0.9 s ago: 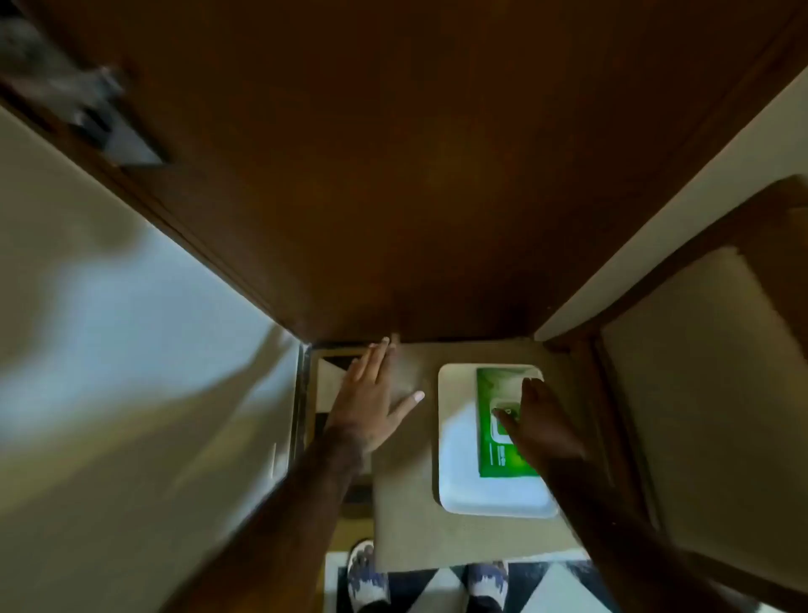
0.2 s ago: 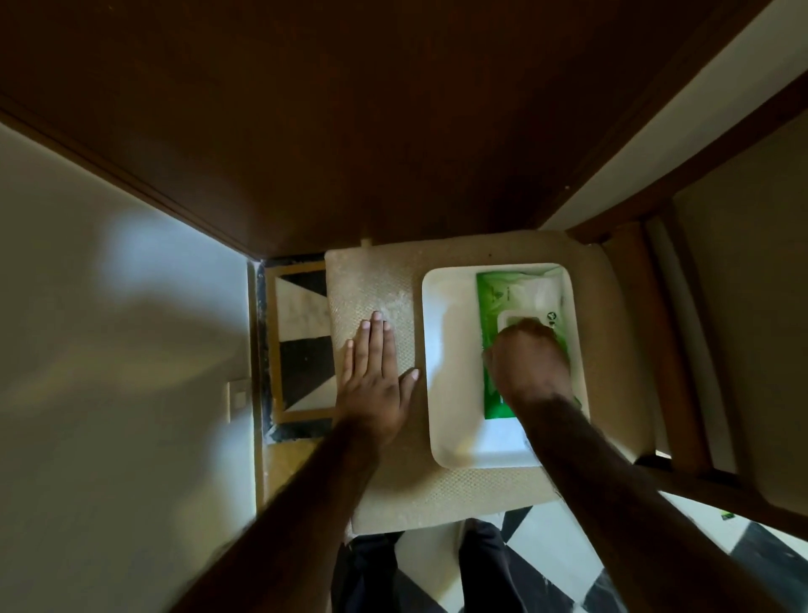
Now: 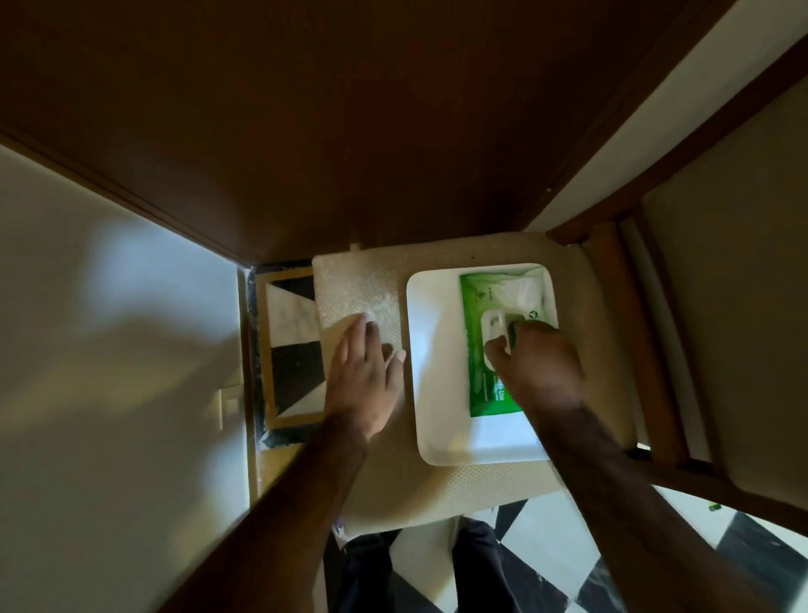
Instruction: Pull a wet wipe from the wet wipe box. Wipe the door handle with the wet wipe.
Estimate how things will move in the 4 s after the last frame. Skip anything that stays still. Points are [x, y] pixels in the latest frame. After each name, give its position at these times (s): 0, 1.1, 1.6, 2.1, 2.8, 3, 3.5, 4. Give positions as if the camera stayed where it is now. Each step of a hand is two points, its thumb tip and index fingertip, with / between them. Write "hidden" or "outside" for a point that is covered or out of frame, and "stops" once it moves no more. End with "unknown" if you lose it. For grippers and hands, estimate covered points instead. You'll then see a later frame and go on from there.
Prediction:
white wet wipe: hidden [451, 313] [388, 244] hidden hidden hidden hidden hidden
left hand: [400, 349]/[373, 318] [456, 314]/[442, 306] [400, 270]/[390, 231] unknown
right hand: [497, 338]/[510, 354] [490, 362]/[497, 338] [383, 245]/[385, 253] unknown

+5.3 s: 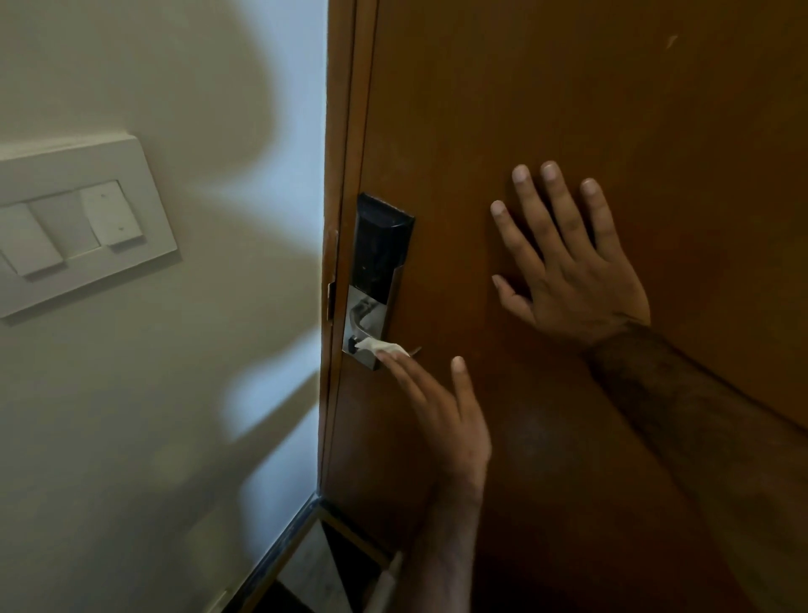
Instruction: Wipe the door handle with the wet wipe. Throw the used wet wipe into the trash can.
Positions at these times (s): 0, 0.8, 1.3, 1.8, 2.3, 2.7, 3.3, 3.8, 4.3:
white wet wipe: [381, 348] [378, 346] [364, 337] [365, 358] [401, 393] [436, 420] outside outside hidden
left hand: [450, 359]/[388, 342] [459, 362]/[391, 341] [442, 344]/[374, 334] [372, 357]/[355, 354] [394, 394]/[394, 377] [419, 426]/[425, 408] outside outside outside
right hand: [502, 269]/[505, 189] [502, 267]/[506, 188] [503, 272]/[506, 188] [504, 271]/[508, 188] [432, 346]/[450, 321] [443, 425]/[442, 409] outside outside outside

